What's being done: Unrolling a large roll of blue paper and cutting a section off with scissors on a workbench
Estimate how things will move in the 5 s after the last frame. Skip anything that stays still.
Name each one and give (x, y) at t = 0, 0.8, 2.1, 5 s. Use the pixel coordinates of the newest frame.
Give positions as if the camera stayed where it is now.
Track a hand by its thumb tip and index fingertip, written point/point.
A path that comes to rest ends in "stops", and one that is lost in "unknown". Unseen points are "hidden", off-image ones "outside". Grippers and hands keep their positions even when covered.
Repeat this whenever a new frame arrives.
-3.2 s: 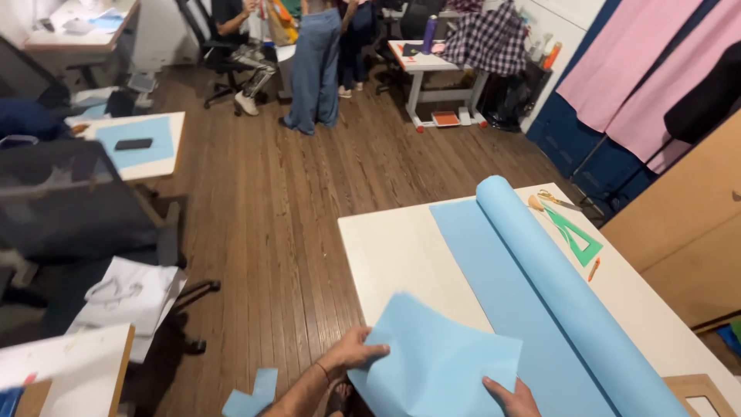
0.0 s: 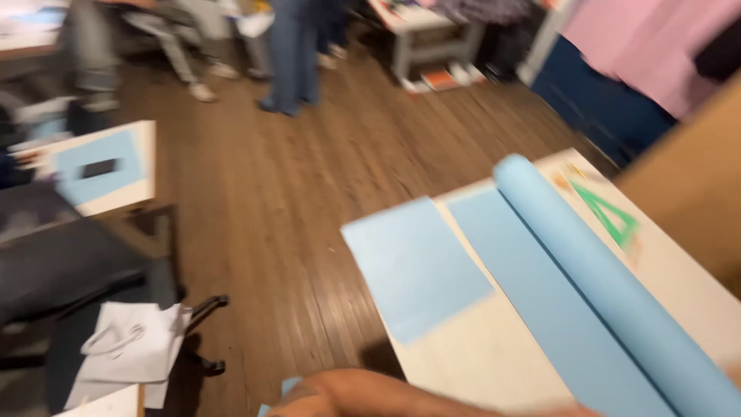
stack of blue paper sheets: (415, 266) (405, 269) outside (669, 296)
large roll of blue paper: (614, 290) (614, 290) (614, 290) outside
left hand: outside (385, 308)/(371, 322) outside (556, 321)/(555, 291)
right hand: (705, 329)/(736, 320) outside (547, 374)/(596, 384) outside

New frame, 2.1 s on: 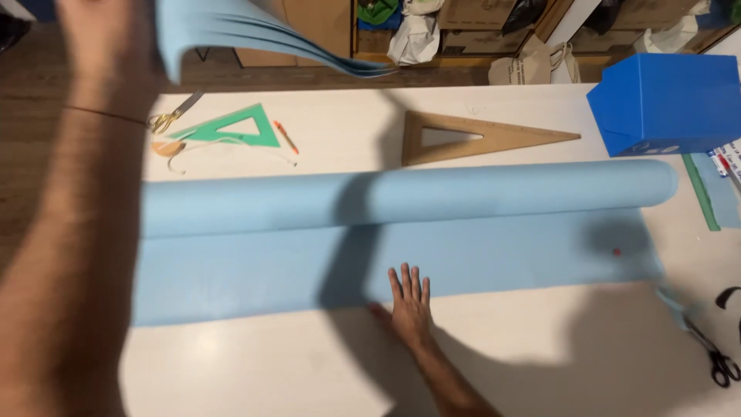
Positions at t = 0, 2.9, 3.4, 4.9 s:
stack of blue paper sheets: (261, 37) (347, 148) stops
large roll of blue paper: (399, 196) (463, 298) (474, 288) (447, 210)
left hand: outside (328, 287)/(301, 253) (373, 325)/(343, 277) (339, 238)/(312, 195)
right hand: (371, 305)/(392, 270) (413, 388)/(456, 371) (415, 389)/(456, 372) (409, 395)/(446, 371)

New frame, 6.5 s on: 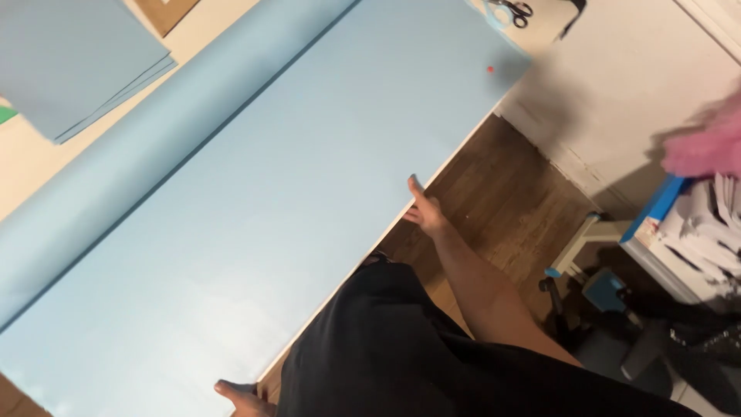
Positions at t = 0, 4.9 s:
large roll of blue paper: (156, 133) (123, 124)
left hand: (215, 388)/(237, 391) (213, 369)/outside
right hand: (410, 182)/(421, 190) (211, 104)/(150, 53)

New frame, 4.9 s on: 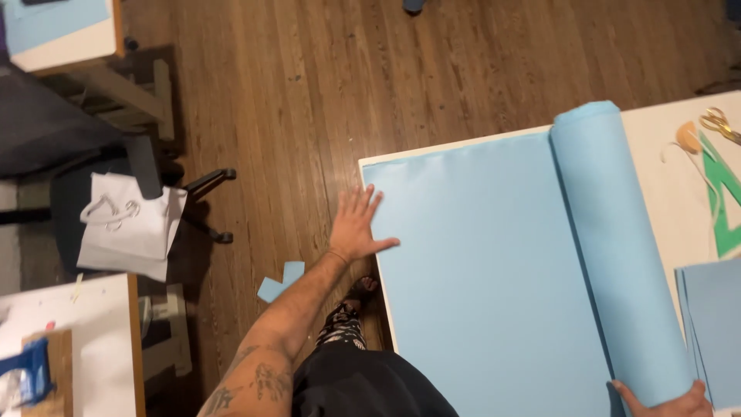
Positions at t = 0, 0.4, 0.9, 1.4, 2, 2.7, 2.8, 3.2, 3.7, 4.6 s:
large roll of blue paper: (622, 266) outside stops
left hand: (398, 242)/(381, 191) (415, 266)/(387, 236) outside outside outside outside outside outside/(414, 399) outside/(414, 399) outside
right hand: (616, 383)/(703, 388) outside outside outside outside outside outside outside outside outside

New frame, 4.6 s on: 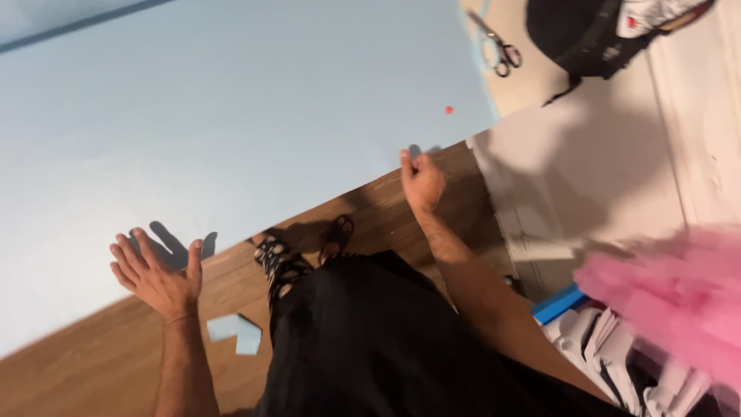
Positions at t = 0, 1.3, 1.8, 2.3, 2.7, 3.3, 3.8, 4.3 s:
large roll of blue paper: (52, 14) hidden hidden hidden outside stops
right hand: (402, 153)/(412, 171) (363, 136)/(402, 111) (363, 135)/(402, 112) (359, 139)/(400, 114) (365, 141)/(402, 116) (369, 141)/(405, 115) (372, 139)/(406, 115) (350, 133)/(380, 119)

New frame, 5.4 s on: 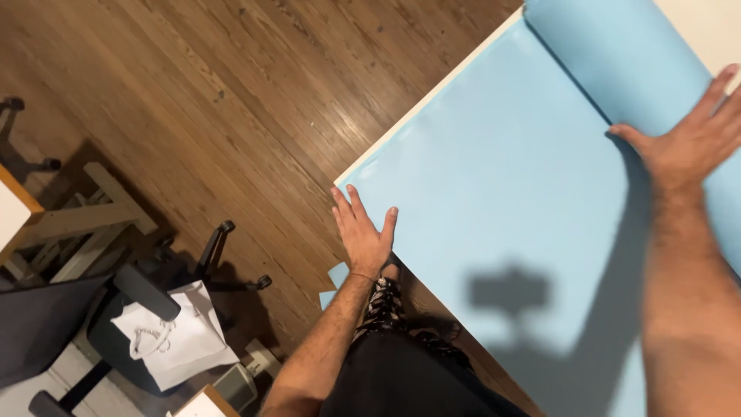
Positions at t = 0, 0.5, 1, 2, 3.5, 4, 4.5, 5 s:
large roll of blue paper: (654, 98) hidden hidden outside outside outside outside hidden
left hand: (394, 211)/(348, 186) (391, 203)/(348, 180) (388, 203)/(345, 180) (479, 345)/(505, 340) outside outside outside outside

